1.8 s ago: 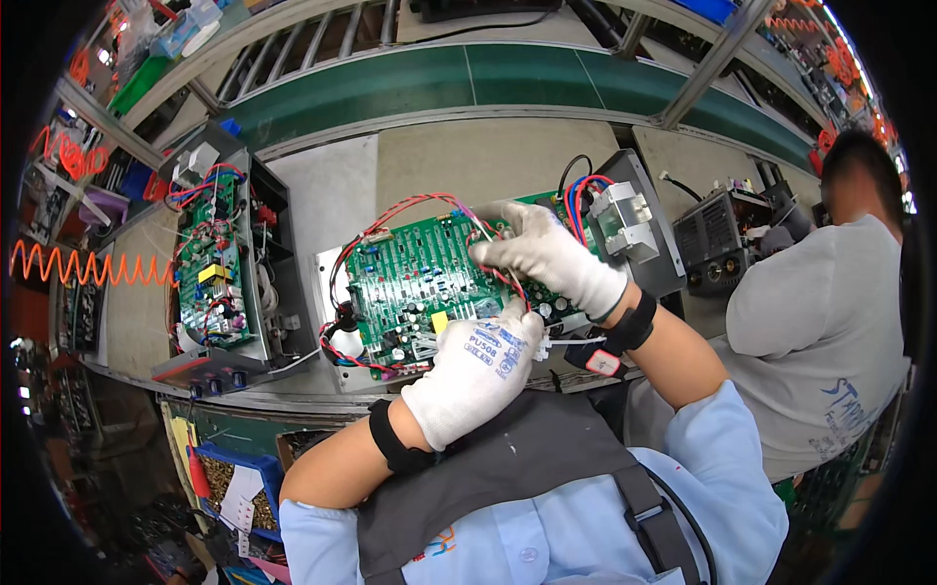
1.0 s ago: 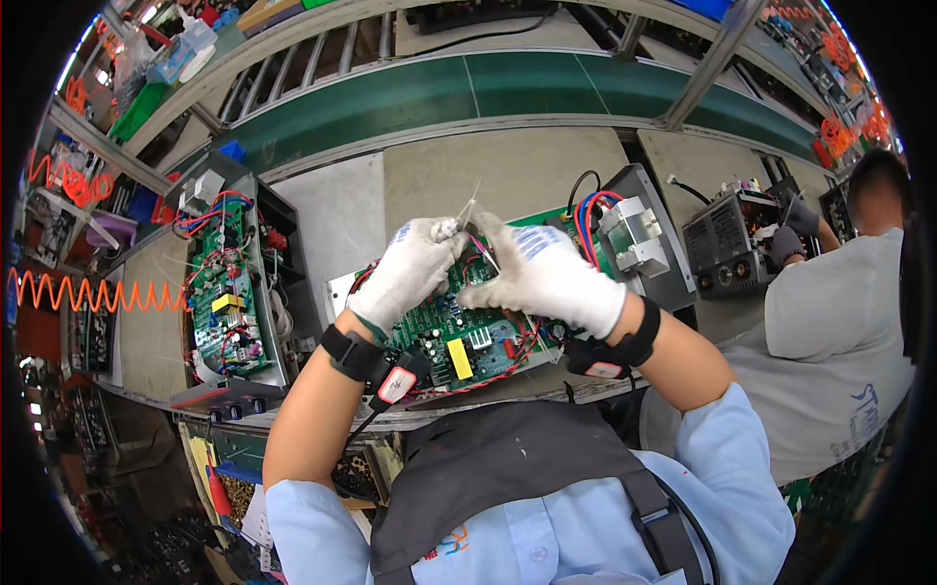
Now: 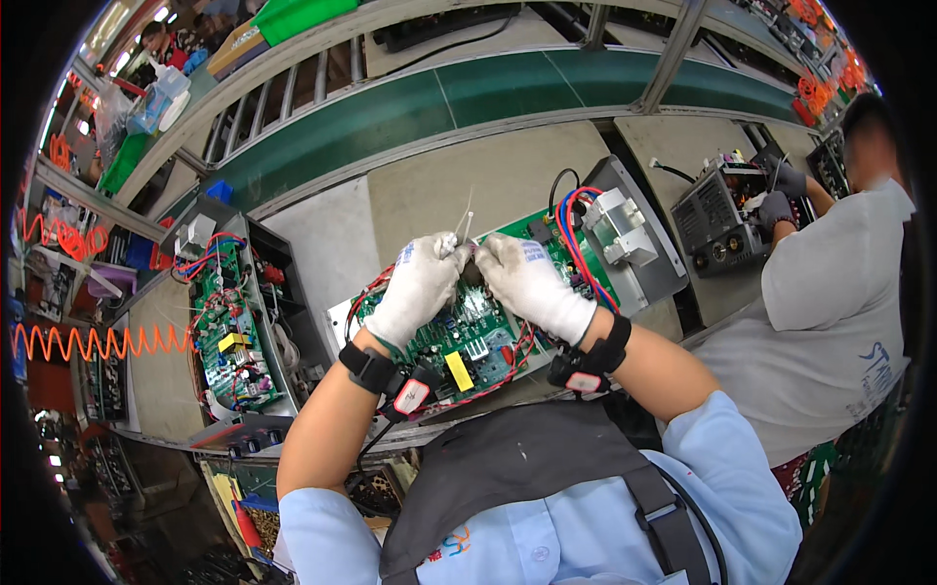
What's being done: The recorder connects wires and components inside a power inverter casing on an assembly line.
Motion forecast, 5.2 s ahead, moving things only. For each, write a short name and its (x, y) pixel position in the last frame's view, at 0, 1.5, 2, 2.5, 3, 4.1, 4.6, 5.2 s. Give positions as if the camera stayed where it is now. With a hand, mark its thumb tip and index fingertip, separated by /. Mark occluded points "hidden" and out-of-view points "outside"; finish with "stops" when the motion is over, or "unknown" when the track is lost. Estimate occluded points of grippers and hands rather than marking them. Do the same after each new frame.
bunch of white zip ties: (447, 243) (441, 256) (435, 257) (435, 255) (448, 247) (473, 261) (436, 240) (368, 264)
white zip tie: (467, 228) (467, 228) (452, 229) (457, 225) (480, 224) (475, 223) (450, 216) (444, 253)
left hand: (464, 250)/(467, 259) (474, 267)/(476, 272) (472, 264)/(472, 273) (476, 265)/(474, 275) (472, 255)/(452, 261) (495, 264)/(496, 258) (438, 243)/(436, 253) (407, 259)/(419, 262)
right hand: (475, 253)/(487, 261) (482, 256)/(480, 243) (482, 254)/(481, 248) (481, 255)/(478, 247) (468, 265)/(468, 263) (475, 272)/(484, 264) (467, 257)/(481, 253) (492, 299)/(514, 299)

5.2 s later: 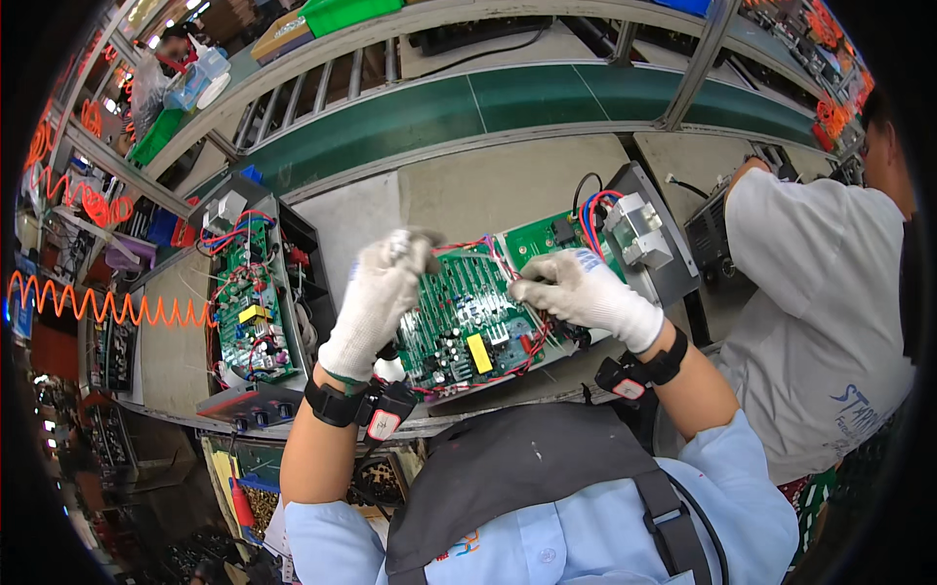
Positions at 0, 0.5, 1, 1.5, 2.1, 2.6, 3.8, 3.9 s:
bunch of white zip ties: (397, 246) (502, 338) (411, 295) (491, 283) (500, 279) (482, 292) (469, 279) (466, 276)
white zip tie: hidden (523, 325) (517, 308) (512, 295) (527, 289) (517, 303) stops
left hand: (435, 243)/(445, 248) (523, 347)/(525, 360) (459, 288)/(464, 284) (510, 304)/(507, 310) (514, 300)/(504, 309) (487, 322)/(491, 319) (508, 304)/(507, 308) (509, 298)/(509, 302)
right hand: (513, 287)/(532, 291) (539, 319)/(528, 300) (556, 302)/(549, 290) (546, 293)/(534, 283) (546, 277)/(540, 277) (548, 308)/(536, 302) (538, 294)/(535, 286) (538, 290)/(535, 283)

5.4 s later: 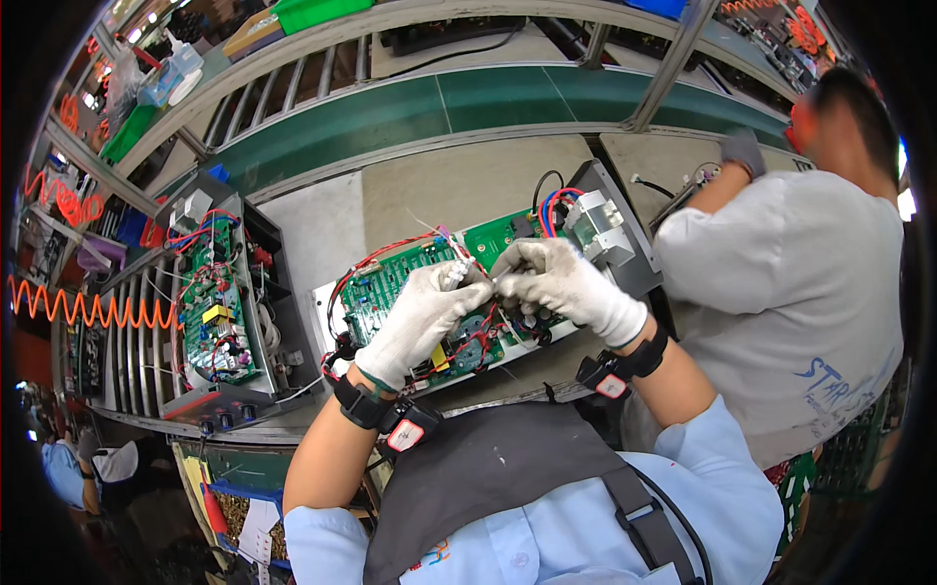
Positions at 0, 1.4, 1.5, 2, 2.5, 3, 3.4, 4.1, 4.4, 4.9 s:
bunch of white zip ties: (455, 273) (462, 270) (437, 260) (548, 391) (552, 366) (577, 356) (583, 337) (579, 320) (577, 316) (577, 306)
white zip tie: (493, 287) (488, 267) (511, 245) (587, 229) stops
white zip tie: hidden hidden hidden (571, 376) (571, 337) (582, 311) (580, 296) (596, 298) stops
left hand: (490, 286)/(486, 293) (478, 271)/(480, 274) (464, 273)/(469, 264) (560, 388)/(558, 389) (559, 351)/(565, 332) (567, 349)/(576, 327) (576, 332)/(582, 312) (577, 319)/(573, 302) (576, 314)/(574, 298) (584, 304)/(583, 298)
right hand: (502, 282)/(498, 281) (506, 234)/(497, 219) (532, 252)/(521, 212) (595, 364)/(587, 353) (620, 318)/(611, 298) (592, 312)/(583, 309) (584, 299)/(585, 307) (611, 301)/(609, 287) (600, 301)/(600, 302) (606, 288)/(594, 297)

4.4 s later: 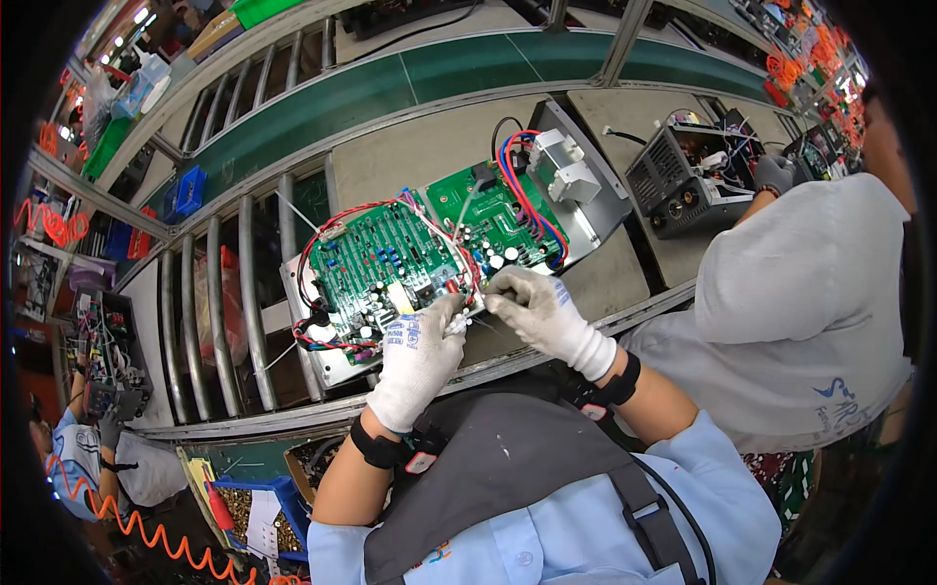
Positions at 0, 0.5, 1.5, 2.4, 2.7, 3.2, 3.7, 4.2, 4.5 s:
bunch of white zip ties: (458, 323) (459, 309) (455, 296) (458, 303) (473, 310) (380, 341) (274, 375) (260, 404) (391, 405)
white zip tie: (482, 297) (480, 291) (491, 291) (483, 288) (477, 294) (479, 287) (483, 291) (500, 286) (510, 293)
left hand: (454, 321)/(456, 298) (466, 307)/(471, 296) (484, 301)/(486, 301) (482, 297)/(476, 297) (478, 308)/(461, 295) (475, 304)/(466, 291) (284, 331)/(292, 319) (267, 371)/(274, 359) (397, 382)/(384, 348)
right hand: (488, 302)/(494, 301) (494, 284)/(484, 295) (510, 290)/(499, 283) (502, 305)/(493, 295) (502, 337)/(492, 324) (517, 285)/(502, 289) (492, 296)/(502, 293) (532, 279)/(532, 264) (474, 356)/(454, 324)

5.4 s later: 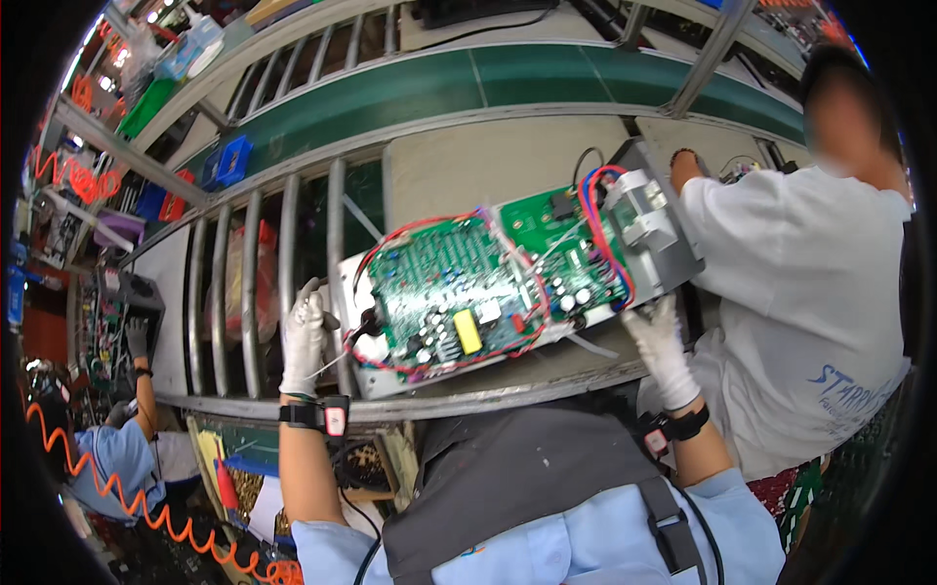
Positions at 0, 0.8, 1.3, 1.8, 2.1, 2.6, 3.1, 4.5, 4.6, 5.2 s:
open power inverter with green circuit boards: (512, 278) (476, 263) (398, 376) (398, 376) (390, 377) (348, 335) (321, 323) (230, 377) (227, 383) (206, 438)
left hand: (313, 296)/(320, 287) (428, 430)/(420, 411) (292, 555)/(290, 534) (341, 489)/(349, 468) (416, 411)/(422, 388) (435, 452)/(446, 445) (220, 438)/(234, 432) (298, 376)/(261, 359) (297, 368)/(275, 357) (292, 382)/(279, 370)
right hand: (623, 315)/(649, 283) (541, 120)/(529, 135) (615, 150)/(600, 103) (638, 327)/(636, 286) (581, 365)/(590, 328) (573, 334)/(565, 316) (545, 386)/(579, 321) (561, 263)/(559, 261) (552, 263)/(553, 260) (544, 283)/(547, 275)

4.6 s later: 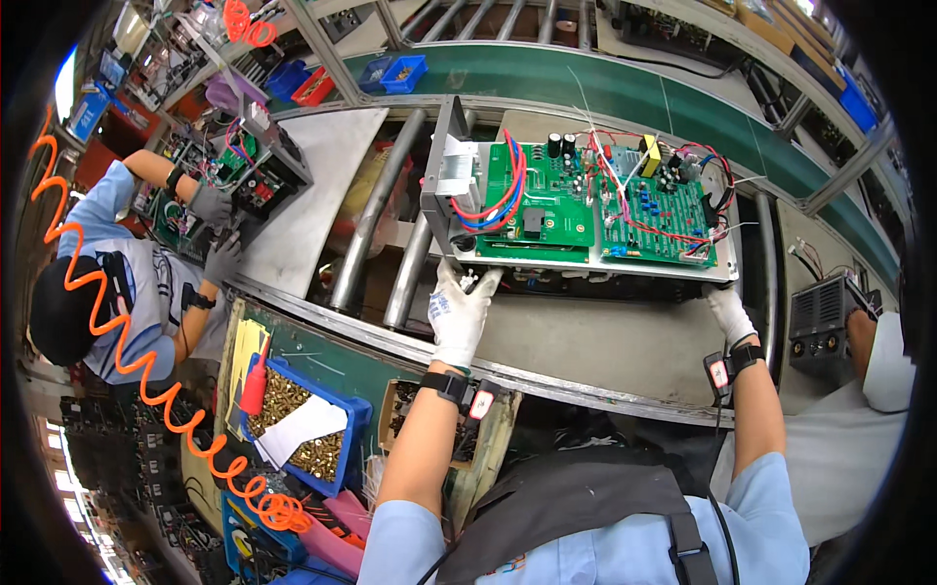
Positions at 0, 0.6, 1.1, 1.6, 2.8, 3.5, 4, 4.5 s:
open power inverter with green circuit boards: (589, 212) (609, 235) stops
bunch of white zip ties: hidden hidden hidden hidden hidden (597, 394) (582, 382) (618, 297)
white zip tie: hidden hidden hidden hidden hidden (613, 379) (597, 366) hidden
left hand: (494, 276)/(461, 259) (465, 292)/(447, 276) (527, 385)/(542, 383) (464, 361)/(467, 346) (536, 380)/(525, 379) (600, 395)/(604, 393) (586, 384)/(580, 387) (616, 296)/(605, 303)
right hand: (703, 287)/(704, 286) (694, 301)/(696, 296) (554, 385)/(544, 365) (581, 353)/(579, 341) (616, 271)/(623, 258) (654, 299)/(667, 287) (663, 286)/(659, 272) (637, 309)/(636, 318)

